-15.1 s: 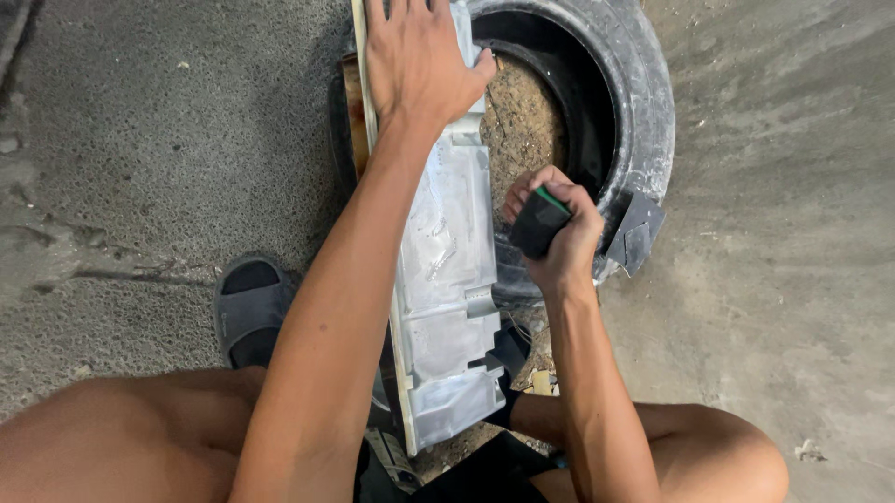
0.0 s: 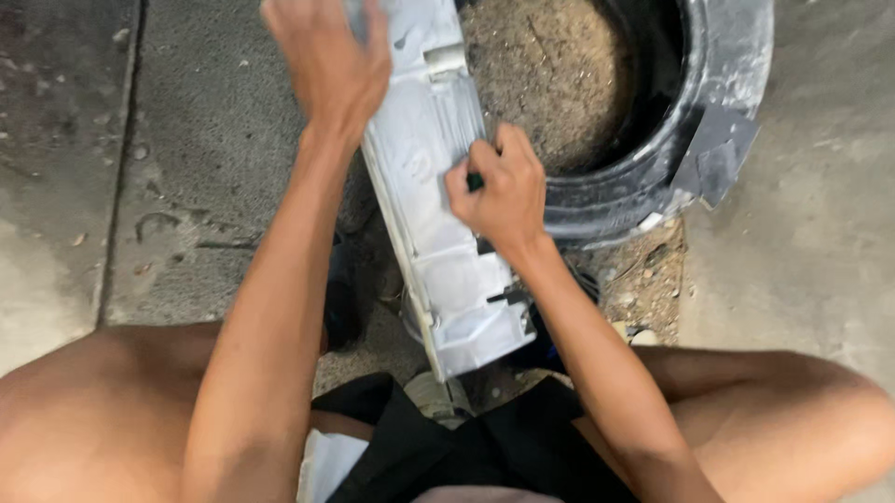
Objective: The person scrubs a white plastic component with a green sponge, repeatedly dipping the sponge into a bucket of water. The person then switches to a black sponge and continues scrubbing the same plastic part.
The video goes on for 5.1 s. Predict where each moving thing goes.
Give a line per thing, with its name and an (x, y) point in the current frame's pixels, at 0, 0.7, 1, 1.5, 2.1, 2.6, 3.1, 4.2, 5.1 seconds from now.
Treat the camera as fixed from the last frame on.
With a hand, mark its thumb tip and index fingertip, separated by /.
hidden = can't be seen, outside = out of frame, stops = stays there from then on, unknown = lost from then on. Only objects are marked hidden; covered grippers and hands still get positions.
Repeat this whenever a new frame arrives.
black and green sanding sponge: (477, 180) (469, 160) (462, 158) (463, 158) (475, 146) (493, 144) (511, 146) (469, 170) (460, 159)
small translucent water bucket: hidden hidden hidden hidden (411, 295) (406, 298) (361, 273) stops
left hand: (344, 22)/outside (355, 186)/(362, 185) (376, 262)/(384, 256) (403, 283)/(402, 273) (380, 283)/(369, 264) (379, 260)/(373, 253) (336, 251)/(338, 219) (294, 100)/(316, 131) (414, 2)/outside
right hand: (466, 159)/(480, 168) (459, 141)/(472, 148) (452, 139)/(465, 147) (451, 142)/(466, 150) (464, 128)/(480, 134) (479, 129)/(496, 139) (494, 130)/(509, 139) (461, 149)/(474, 160) (452, 143)/(465, 149)

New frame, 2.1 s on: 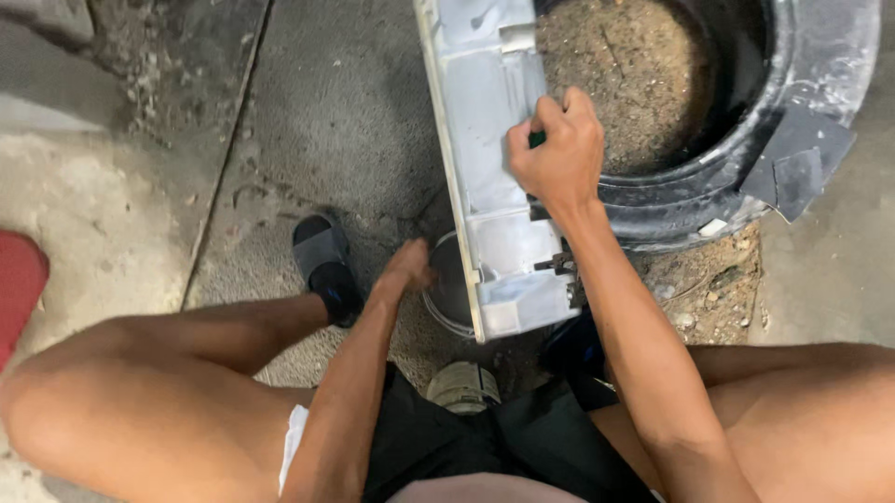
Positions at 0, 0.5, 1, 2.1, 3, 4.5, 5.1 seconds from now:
black and green sanding sponge: (537, 140) (555, 139) (573, 142) (528, 160) (521, 151) (520, 152) (528, 167)
small translucent water bucket: (461, 284) (456, 285) (417, 255) (417, 247) stops
left hand: (435, 275)/(427, 256) (436, 252)/(432, 246) (399, 238)/(404, 210) (378, 95)/(394, 122) (493, 9)/outside (431, 243)/(429, 227) (450, 242)/(450, 258)
right hand: (528, 122)/(543, 129) (542, 124)/(558, 134) (557, 126)/(571, 135) (522, 141)/(534, 151) (514, 135)/(526, 141) (513, 132)/(524, 138) (519, 145)/(531, 153)

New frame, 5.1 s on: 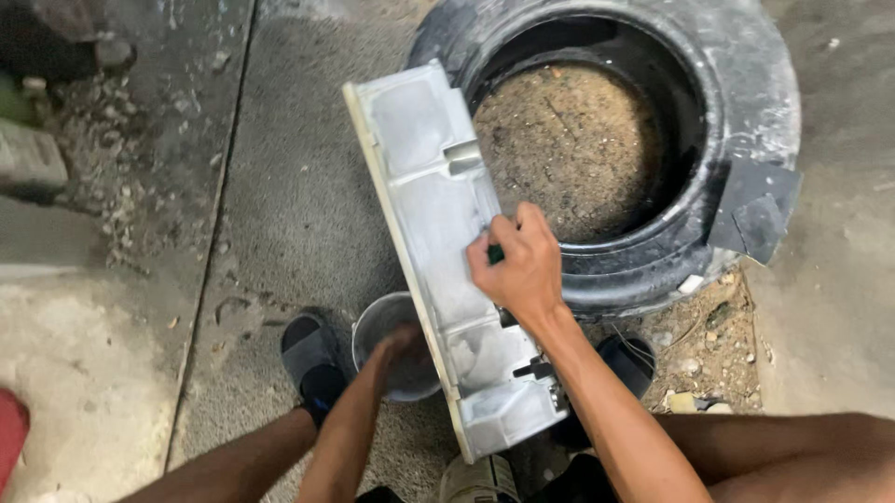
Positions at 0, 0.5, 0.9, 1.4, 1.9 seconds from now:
black and green sanding sponge: (496, 254) (491, 243) (490, 242) (492, 250) (474, 183)
left hand: (438, 317)/(441, 332) (414, 205)/(431, 222) (462, 201)/(486, 171) (463, 142)/(440, 75) (488, 157)/(425, 65)
right hand: (484, 234)/(496, 242) (481, 226)/(493, 231) (481, 225)/(493, 228) (482, 233)/(496, 240) (469, 180)/(476, 179)

